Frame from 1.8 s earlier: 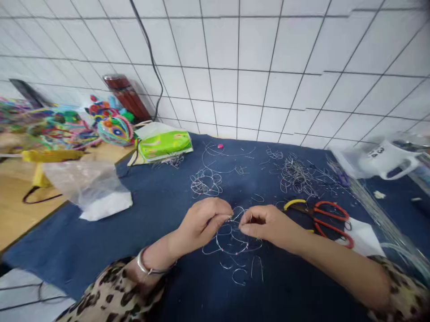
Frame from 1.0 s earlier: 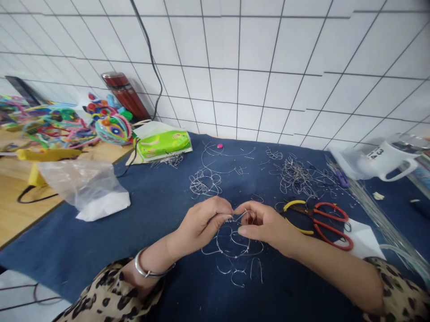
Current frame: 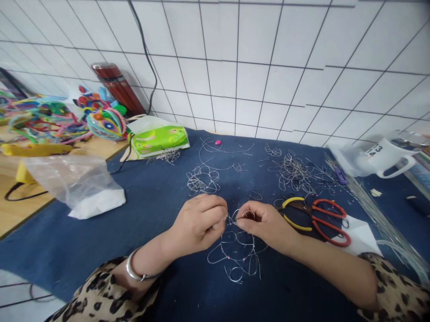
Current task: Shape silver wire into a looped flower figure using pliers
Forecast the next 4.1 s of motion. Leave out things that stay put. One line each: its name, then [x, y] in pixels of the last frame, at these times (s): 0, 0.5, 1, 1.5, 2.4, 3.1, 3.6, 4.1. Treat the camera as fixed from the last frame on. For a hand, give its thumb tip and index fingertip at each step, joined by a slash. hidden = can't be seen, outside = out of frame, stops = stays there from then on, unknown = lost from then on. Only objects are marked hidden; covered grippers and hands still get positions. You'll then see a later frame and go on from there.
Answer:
left hand: [222, 216]/[226, 221] [225, 219]/[229, 222] [233, 219]/[231, 225] [231, 218]/[228, 226] [224, 218]/[228, 226] [232, 214]/[234, 218] stops

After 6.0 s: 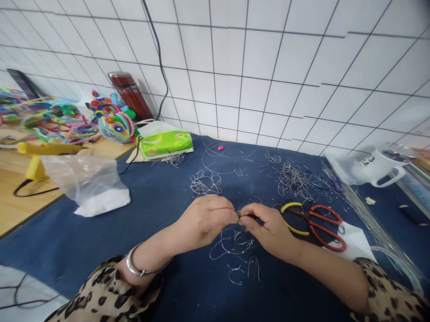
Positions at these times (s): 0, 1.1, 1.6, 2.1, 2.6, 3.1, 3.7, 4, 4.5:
left hand: [230, 219]/[239, 224] [230, 218]/[235, 223] [235, 221]/[238, 226] [234, 213]/[235, 216] [228, 221]/[234, 226] [229, 229]/[235, 234] [229, 228]/[235, 235] [230, 223]/[232, 228] [226, 227]/[229, 234]
right hand: [243, 219]/[240, 221] [242, 221]/[239, 220] [245, 218]/[241, 219] [248, 217]/[242, 215] [247, 225]/[246, 225] [248, 231]/[245, 236] [245, 229]/[244, 232] [247, 227]/[245, 231] [250, 231]/[248, 233]

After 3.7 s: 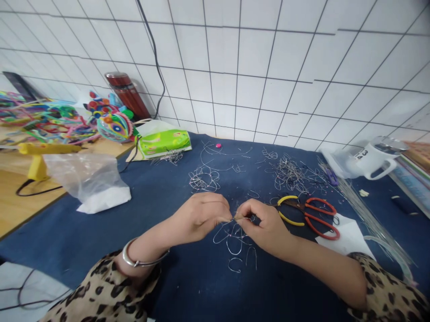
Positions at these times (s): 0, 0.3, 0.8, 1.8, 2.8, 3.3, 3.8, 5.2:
looped silver wire flower: [233, 232] [233, 230] [234, 221] [234, 216] [233, 213] [234, 211] [235, 215] [231, 219]
left hand: [226, 217]/[232, 223] [226, 213]/[229, 217] [223, 217]/[226, 222] [229, 231]/[230, 236] [236, 240]/[235, 238] [232, 235]/[233, 236] [226, 217]/[234, 221] [227, 203]/[225, 211]
right hand: [242, 219]/[241, 222] [243, 217]/[242, 220] [246, 220]/[244, 222] [245, 219]/[248, 222] [246, 223]/[246, 226] [247, 220]/[248, 223] [245, 218]/[246, 221] [241, 218]/[235, 192]

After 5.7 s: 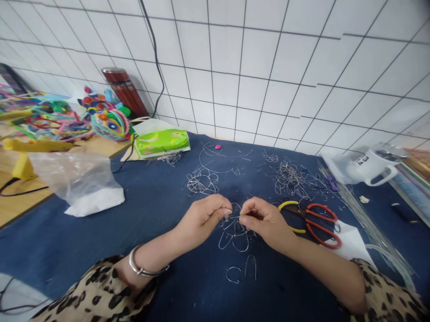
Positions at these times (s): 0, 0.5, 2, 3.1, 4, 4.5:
looped silver wire flower: [234, 228] [232, 235] [228, 221] [229, 169] [233, 178] [239, 179]
yellow-handled pliers: [287, 215] [287, 215] [282, 214] [291, 173] [268, 178] [270, 179]
left hand: [228, 209]/[230, 215] [230, 219]/[234, 222] [217, 202]/[219, 207] [236, 147]/[239, 155] [243, 159]/[244, 168] [250, 159]/[248, 169]
right hand: [243, 219]/[244, 217] [232, 230]/[232, 228] [291, 233]/[284, 206] [279, 175]/[272, 163] [266, 183]/[265, 177] [265, 182]/[264, 178]

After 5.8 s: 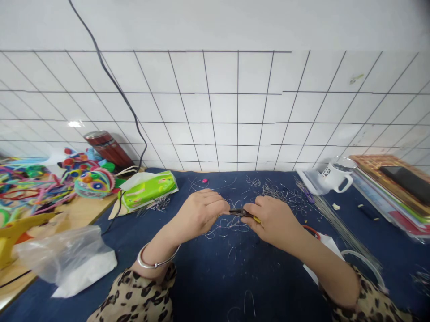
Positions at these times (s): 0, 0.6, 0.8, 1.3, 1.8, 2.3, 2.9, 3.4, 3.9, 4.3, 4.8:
looped silver wire flower: [226, 224] [225, 225] [225, 229] [225, 233] [225, 228] [225, 224] [225, 231] [224, 233] [225, 224] stops

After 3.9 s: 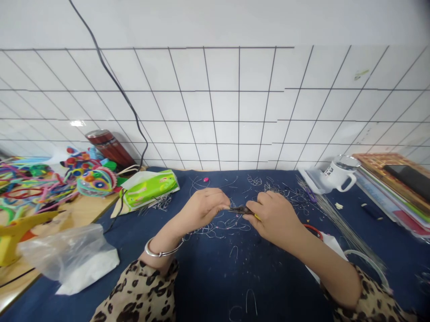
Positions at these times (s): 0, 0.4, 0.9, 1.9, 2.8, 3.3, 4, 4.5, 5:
looped silver wire flower: [227, 223] [227, 224] [227, 222] [230, 222] [230, 224] [227, 217] [202, 197] [209, 200] [217, 201]
yellow-handled pliers: [249, 212] [248, 212] [249, 211] [250, 211] [249, 211] [267, 203] [242, 228] [232, 245] [230, 248]
left hand: [227, 206]/[229, 207] [227, 205]/[229, 208] [226, 205]/[228, 208] [225, 203]/[228, 207] [227, 202]/[229, 207] [221, 195]/[222, 199] [189, 178]/[191, 179] [199, 183]/[201, 185] [208, 188]/[211, 192]
right hand: [247, 215]/[252, 211] [247, 215]/[251, 210] [247, 214]/[252, 211] [251, 214]/[254, 207] [253, 212]/[254, 208] [264, 206]/[270, 203] [244, 233]/[245, 229] [235, 249]/[236, 241] [237, 254]/[235, 245]

